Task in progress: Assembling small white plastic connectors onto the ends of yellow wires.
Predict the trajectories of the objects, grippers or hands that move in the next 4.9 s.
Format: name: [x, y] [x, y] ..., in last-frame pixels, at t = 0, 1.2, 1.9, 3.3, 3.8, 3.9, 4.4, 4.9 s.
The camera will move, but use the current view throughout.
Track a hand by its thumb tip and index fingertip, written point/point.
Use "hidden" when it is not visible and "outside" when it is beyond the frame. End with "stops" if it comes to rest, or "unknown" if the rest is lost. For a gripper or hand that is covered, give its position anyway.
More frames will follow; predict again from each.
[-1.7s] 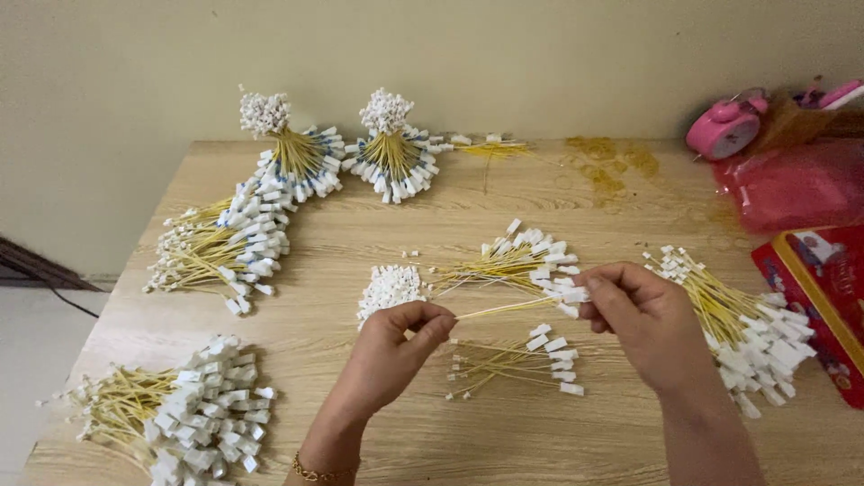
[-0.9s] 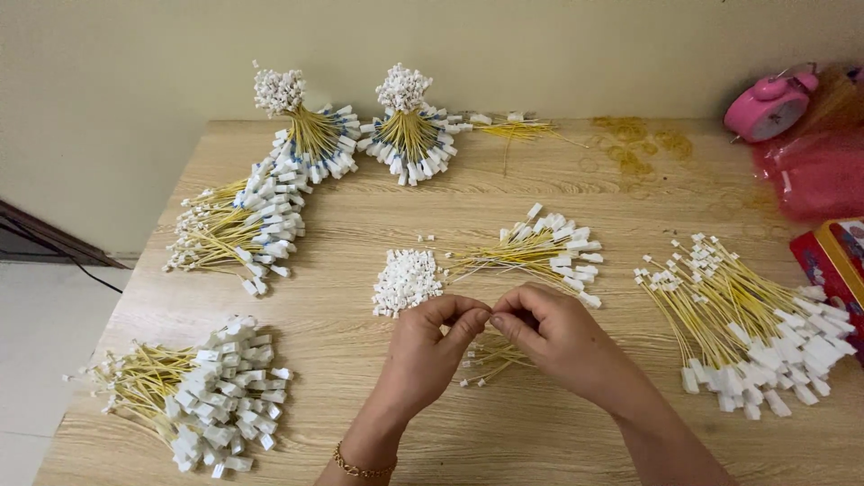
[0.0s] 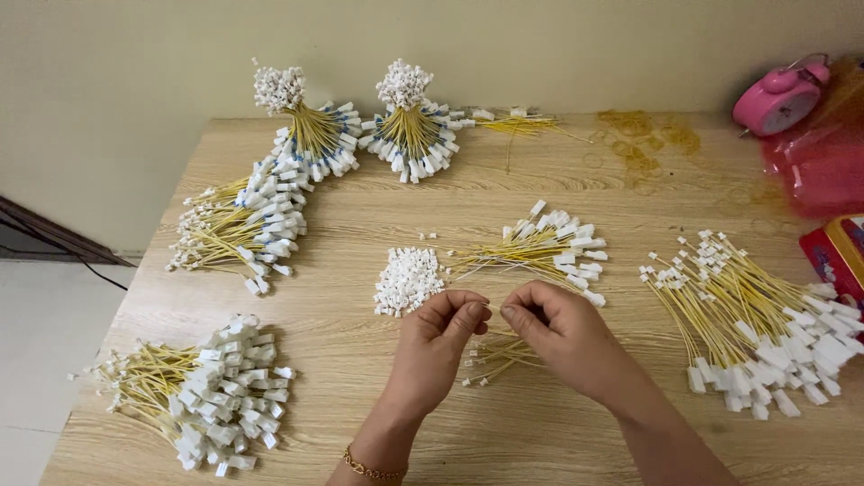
yellow wire with white plug: [502, 312] [512, 327] [512, 326] [534, 336] [533, 336] [534, 336] hidden hidden
small white connector: hidden hidden [487, 322] [497, 332] [503, 332] [503, 335] hidden hidden
left hand: [479, 306]/[486, 307] [443, 290]/[438, 288] [482, 326]/[493, 317] [489, 332]/[503, 325] [492, 334]/[504, 327] [493, 334]/[504, 329] [484, 337]/[490, 327] [496, 325]/[488, 298]
right hand: [507, 312]/[508, 318] [515, 330]/[518, 335] [518, 328]/[520, 331] [515, 338]/[521, 332] [515, 336]/[518, 339] [514, 336]/[518, 337] [549, 310]/[550, 313] [589, 285]/[599, 276]

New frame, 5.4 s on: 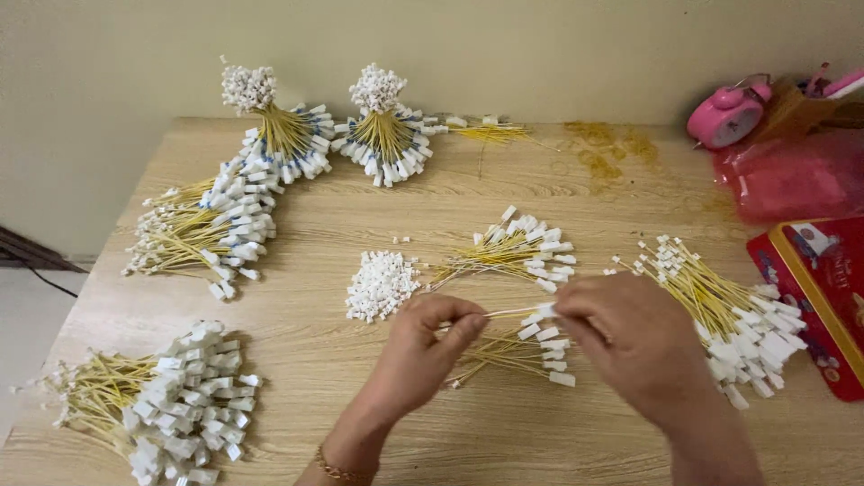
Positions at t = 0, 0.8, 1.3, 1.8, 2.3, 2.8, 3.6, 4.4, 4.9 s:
yellow wire with white plug: [502, 313] [470, 327] [475, 331] [475, 334] [469, 351] [472, 341] [479, 344] [499, 346] [490, 342]
left hand: [479, 324]/[481, 325] [467, 331]/[469, 329] [466, 335]/[470, 336] [450, 329]/[462, 329] [445, 344]/[449, 344] [404, 317]/[394, 310] [447, 340]/[455, 328] [457, 345]/[464, 338] [462, 346]/[470, 339]
right hand: [559, 324]/[563, 311] [489, 329]/[485, 334] [484, 338]/[481, 336] [484, 334]/[485, 339] [482, 350]/[484, 347] [483, 346]/[485, 349] [484, 345]/[486, 349] [486, 347]/[490, 345] [478, 347]/[484, 346]

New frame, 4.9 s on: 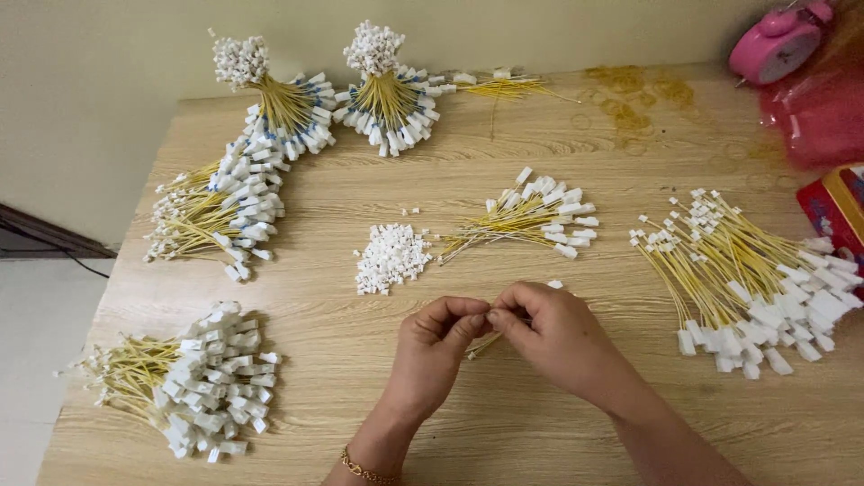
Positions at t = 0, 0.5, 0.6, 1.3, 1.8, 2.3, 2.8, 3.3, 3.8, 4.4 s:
yellow wire with white plug: hidden [497, 238] [498, 238] [495, 291] [483, 300] [489, 301] [488, 301] [484, 308] [497, 307] [498, 311]
left hand: [477, 317]/[485, 310] [469, 315]/[472, 301] [472, 315]/[476, 300] [484, 297]/[487, 298] [475, 307]/[475, 303] [474, 310]/[483, 299] [471, 307]/[481, 293] [466, 307]/[476, 300] [397, 293]/[394, 282] [422, 283]/[414, 287]
right hand: [493, 318]/[499, 317] [560, 257]/[572, 247] [560, 255]/[572, 246] [563, 297]/[574, 284] [494, 306]/[497, 294] [501, 303]/[499, 306] [499, 303]/[497, 304] [496, 309]/[495, 310] [508, 309]/[511, 312] [506, 312]/[510, 316]

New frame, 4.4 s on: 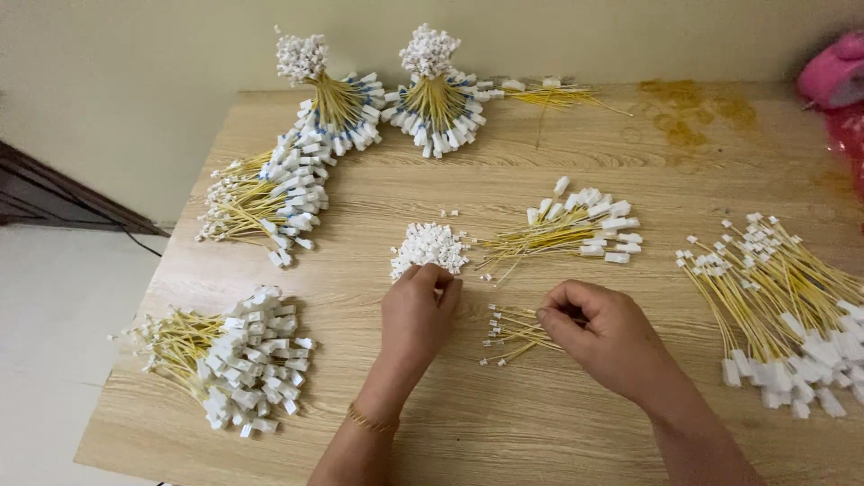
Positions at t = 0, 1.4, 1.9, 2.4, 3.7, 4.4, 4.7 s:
yellow wire with white plug: [539, 313] [562, 317] [561, 318] [560, 318] hidden hidden hidden
yellow wire with white plug: hidden hidden hidden hidden [550, 258] [529, 304] [531, 303]
left hand: [458, 280]/[449, 283] [501, 306]/[513, 299] [504, 308]/[514, 302] [508, 310]/[518, 308] [547, 290]/[538, 257] [521, 309]/[521, 302] [516, 310]/[517, 303]
right hand: [543, 316]/[545, 321] [540, 320]/[550, 316] [539, 322]/[548, 319] [537, 321]/[547, 318] [597, 273]/[610, 257] [537, 311]/[540, 295] [542, 310]/[538, 303]

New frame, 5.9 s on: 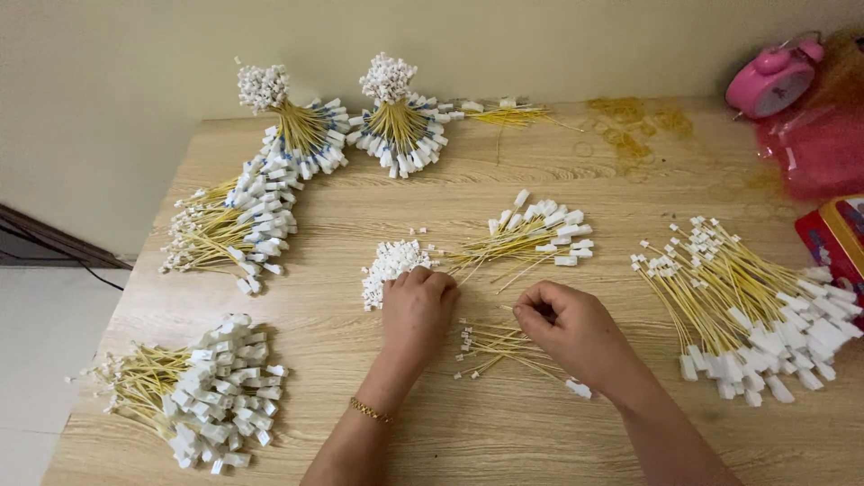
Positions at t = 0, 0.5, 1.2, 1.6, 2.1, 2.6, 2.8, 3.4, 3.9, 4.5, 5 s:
yellow wire with white plug: [514, 308] [500, 322] [516, 328] [518, 331] [519, 335] [492, 323] hidden hidden hidden hidden hidden
yellow wire with white plug: hidden hidden hidden hidden hidden hidden [518, 256] [520, 251] [512, 302] [489, 320] [489, 326]
left hand: [453, 289]/[448, 286] [454, 319]/[463, 314] [471, 323]/[484, 325] [467, 326]/[483, 316] [472, 330]/[487, 321] [473, 328]/[481, 320] [463, 322]/[460, 306] [489, 311]/[480, 282] [492, 311]/[495, 310] [476, 330]/[480, 323] [477, 332]/[482, 331]
right hand: [518, 312]/[519, 318] [500, 326]/[503, 327] [502, 331]/[507, 328] [503, 335]/[508, 330] [501, 338]/[507, 329] [511, 315]/[514, 312] [571, 264]/[572, 250] [575, 257]/[575, 243] [574, 314]/[577, 296] [495, 325]/[497, 318] [495, 331]/[497, 330]

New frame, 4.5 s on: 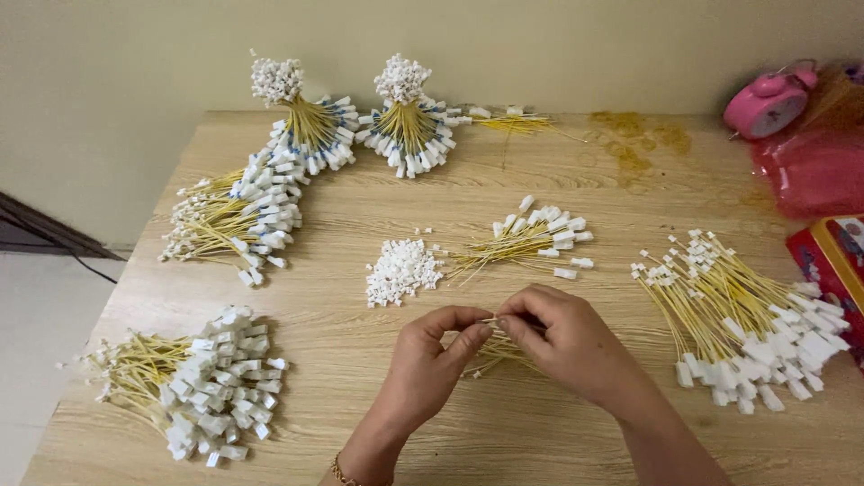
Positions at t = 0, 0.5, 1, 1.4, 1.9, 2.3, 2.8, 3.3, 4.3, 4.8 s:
small white connector: hidden hidden hidden hidden [468, 303] [477, 310] [481, 314] [485, 319] stops
left hand: [484, 328]/[487, 322] [485, 331]/[489, 330] [403, 304]/[399, 298] [403, 307]/[401, 306] [458, 303]/[472, 297] [463, 306]/[474, 301] [466, 309]/[478, 306] [473, 315]/[483, 310] [477, 321]/[486, 315] [477, 321]/[486, 315]

